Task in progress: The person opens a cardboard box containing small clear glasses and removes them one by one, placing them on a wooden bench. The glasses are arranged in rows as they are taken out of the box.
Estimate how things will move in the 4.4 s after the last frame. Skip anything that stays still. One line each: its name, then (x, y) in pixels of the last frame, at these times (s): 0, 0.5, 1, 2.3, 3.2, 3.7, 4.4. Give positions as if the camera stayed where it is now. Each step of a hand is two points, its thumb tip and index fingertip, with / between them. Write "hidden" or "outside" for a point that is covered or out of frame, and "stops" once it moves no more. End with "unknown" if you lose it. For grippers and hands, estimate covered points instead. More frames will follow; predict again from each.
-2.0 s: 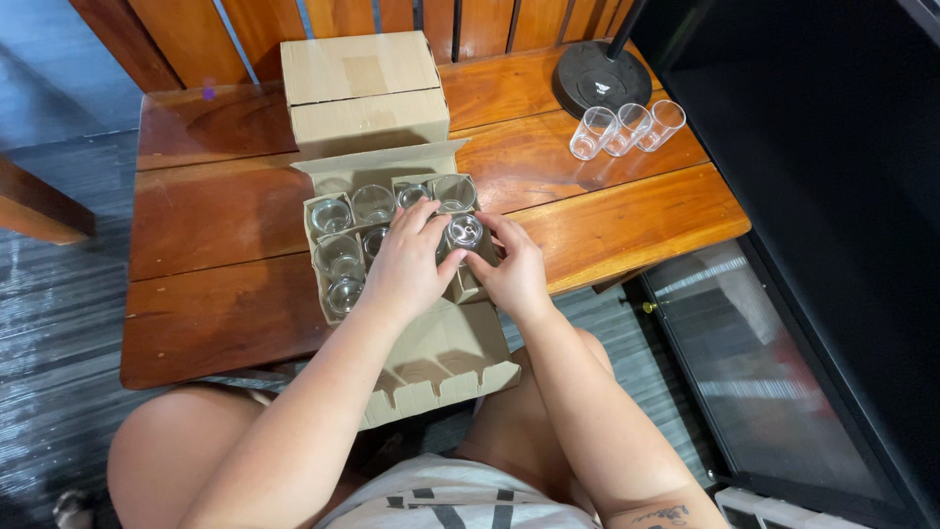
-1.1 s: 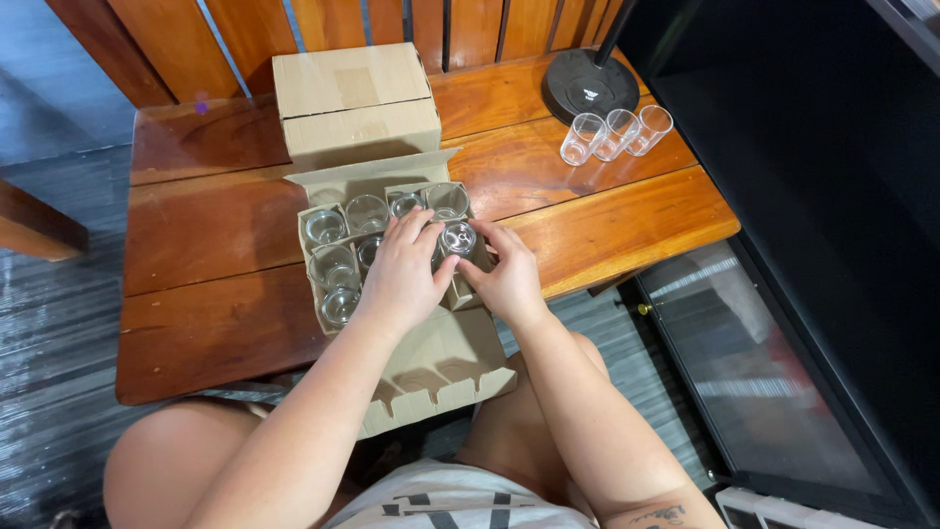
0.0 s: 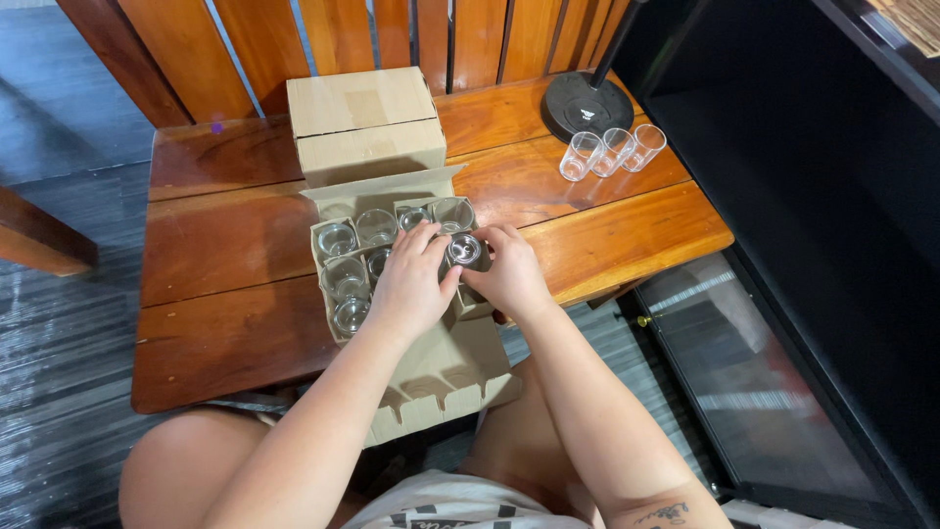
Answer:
small clear glass: (464, 251) (468, 247) (513, 230) (553, 162) stops
left hand: (460, 270)/(447, 239) (461, 259)/(456, 234) (499, 220)/(480, 211) (553, 178)/(543, 151) (552, 181)/(536, 157) (505, 205)/(505, 177) (417, 277)/(407, 246)
right hand: (464, 275)/(472, 240) (460, 269)/(477, 235) (500, 244)/(536, 216) (542, 185)/(566, 167) (547, 180)/(566, 172) (535, 189)/(548, 183) (430, 287)/(439, 240)

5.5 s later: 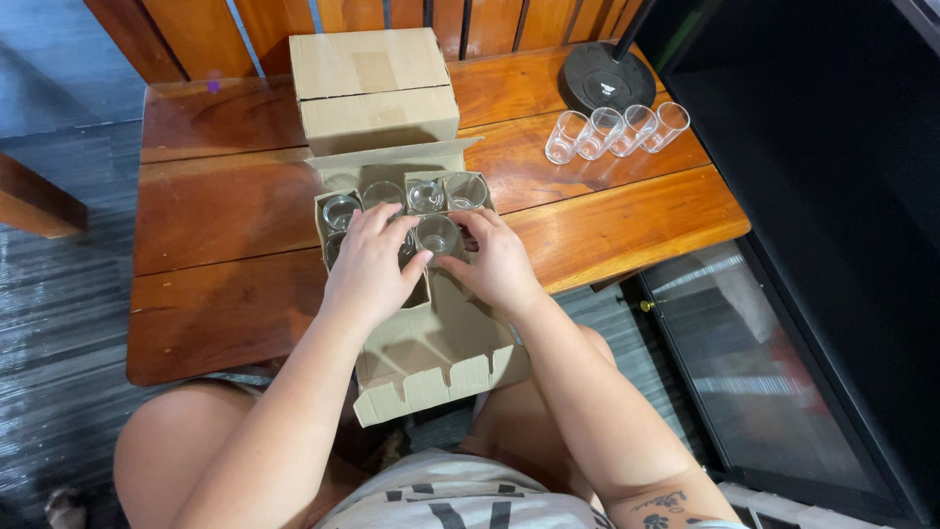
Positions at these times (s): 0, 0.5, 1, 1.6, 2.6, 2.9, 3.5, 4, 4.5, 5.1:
small clear glass: (436, 238) (437, 238) (436, 239) (438, 239) (556, 191) (620, 186) (671, 180) (684, 160) (681, 160) (679, 153)
left hand: (427, 253)/(415, 221) (425, 253)/(416, 222) (425, 252)/(415, 222) (425, 254)/(415, 221) (555, 214)/(556, 165) (621, 201)/(623, 161) (686, 198)/(669, 167) (691, 171)/(674, 149) (690, 182)/(667, 152) (569, 205)/(571, 171)
right hand: (442, 262)/(452, 219) (442, 265)/(451, 222) (445, 265)/(451, 221) (442, 269)/(452, 221) (543, 220)/(585, 179) (608, 205)/(649, 175) (665, 189)/(710, 167) (671, 165)/(713, 146) (665, 168)/(709, 146) (665, 191)/(689, 169)

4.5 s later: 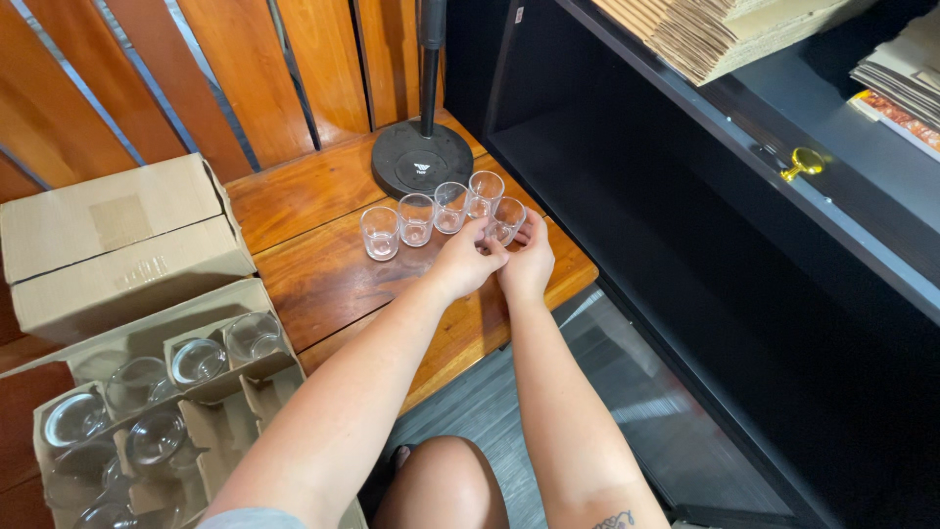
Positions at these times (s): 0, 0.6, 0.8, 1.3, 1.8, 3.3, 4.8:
small clear glass: hidden hidden hidden (139, 444) (144, 438) (156, 431) (127, 443)
left hand: (507, 252)/(485, 221) (326, 347)/(332, 300) (175, 379)/(174, 335) (102, 460)/(110, 435) (134, 446)/(123, 419) (129, 444)/(132, 418) (86, 454)/(98, 427)
right hand: (486, 239)/(520, 207) (488, 264)/(503, 238) (417, 285)/(426, 262) (171, 452)/(156, 416) (165, 465)/(141, 417) (169, 459)/(157, 404) (110, 493)/(122, 420)

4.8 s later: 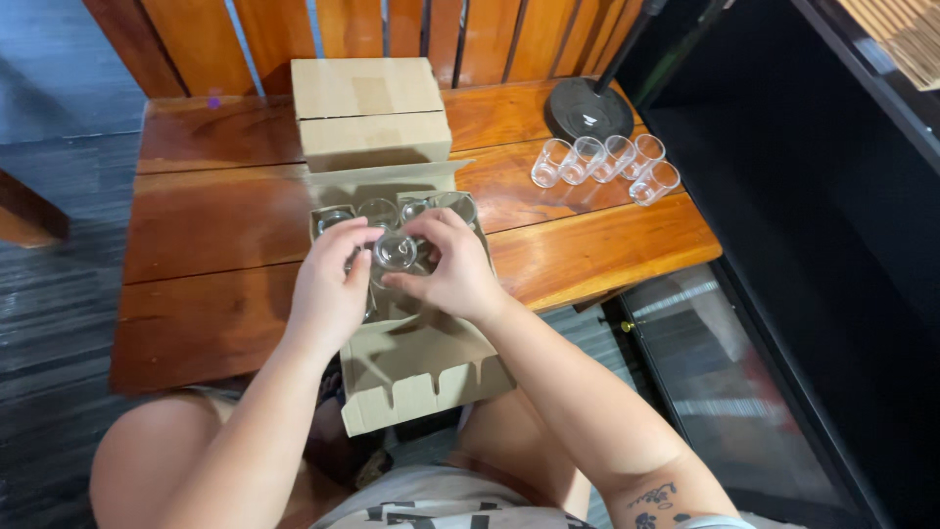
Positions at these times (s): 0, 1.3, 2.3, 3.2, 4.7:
small clear glass: (395, 253) (614, 220) (636, 188) stops
left hand: (364, 253)/(379, 236) (633, 239)/(606, 204) (637, 211)/(619, 183) (645, 214)/(619, 188) (339, 326)/(335, 295)
right hand: (385, 281)/(402, 234) (610, 245)/(645, 218) (626, 207)/(653, 198) (627, 209)/(650, 198) (377, 325)/(369, 292)

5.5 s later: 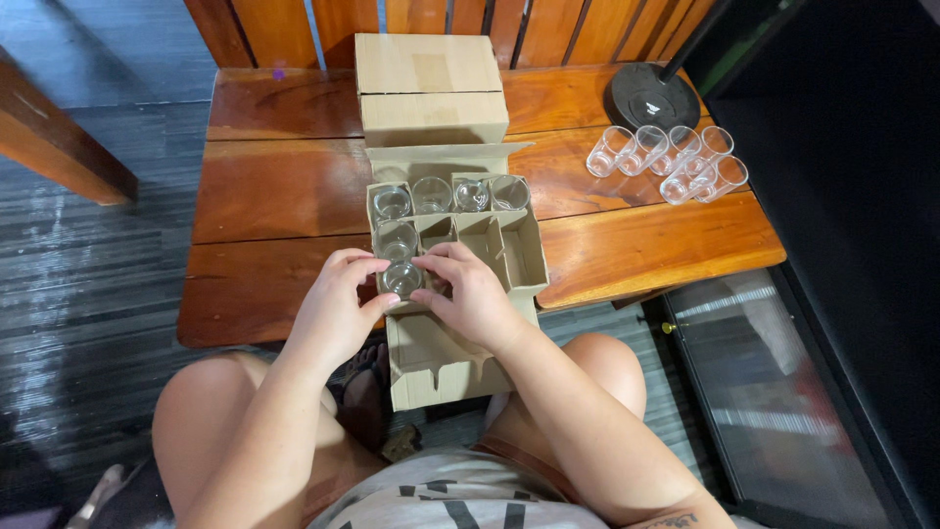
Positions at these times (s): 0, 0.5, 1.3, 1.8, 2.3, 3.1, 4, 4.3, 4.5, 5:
small clear glass: (401, 281) (400, 280) (401, 280) (408, 272) (469, 223) (628, 219) (662, 180) stops
left hand: (392, 298)/(385, 267) (392, 301)/(384, 269) (389, 300)/(381, 270) (399, 288)/(389, 257) (486, 230)/(478, 187) (666, 237)/(619, 208) (672, 218)/(642, 179) (675, 215)/(641, 178) stops
right hand: (413, 297)/(416, 264) (414, 298)/(417, 265) (416, 300)/(415, 264) (418, 290)/(415, 246) (487, 247)/(504, 185) (610, 243)/(662, 214) (657, 214)/(683, 194) (643, 197)/(677, 188) stops

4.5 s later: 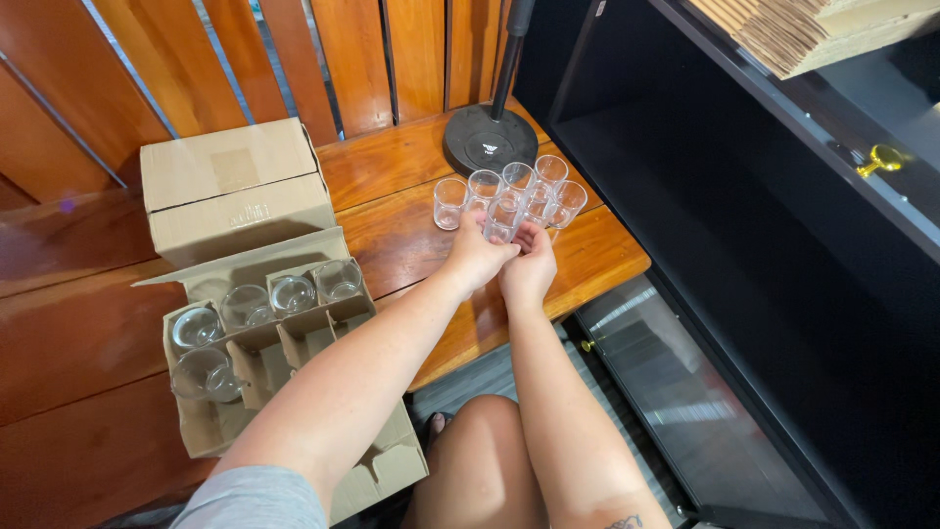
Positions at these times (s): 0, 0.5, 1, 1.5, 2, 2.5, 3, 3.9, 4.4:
left hand: (521, 252)/(484, 217) (515, 251)/(484, 223) (403, 338)/(405, 302) (123, 370)/(108, 344) (170, 402)/(152, 367) (182, 399)/(170, 355) (185, 407)/(169, 366) (195, 403)/(180, 362) (199, 401)/(182, 361)
right hand: (489, 236)/(522, 223) (489, 240)/(520, 229) (481, 251)/(492, 245) (323, 294)/(336, 279) (216, 401)/(212, 347) (223, 401)/(222, 341) (227, 398)/(228, 340) stops

